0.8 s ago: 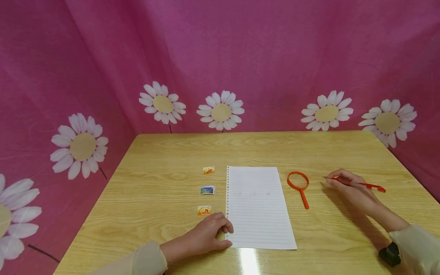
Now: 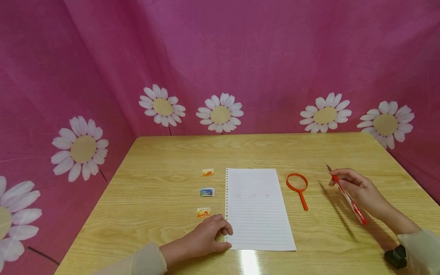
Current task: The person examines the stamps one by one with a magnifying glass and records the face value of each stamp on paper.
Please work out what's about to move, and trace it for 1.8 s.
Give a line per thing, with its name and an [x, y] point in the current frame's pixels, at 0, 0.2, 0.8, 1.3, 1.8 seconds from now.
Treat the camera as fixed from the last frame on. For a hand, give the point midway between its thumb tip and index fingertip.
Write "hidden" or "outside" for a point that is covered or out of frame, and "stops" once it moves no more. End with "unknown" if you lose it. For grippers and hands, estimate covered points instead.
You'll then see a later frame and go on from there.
red pen: [346, 196] [346, 195] [332, 198] [325, 200] [325, 200]
right hand: [332, 175] [331, 173] [317, 177] [313, 178] [312, 179]

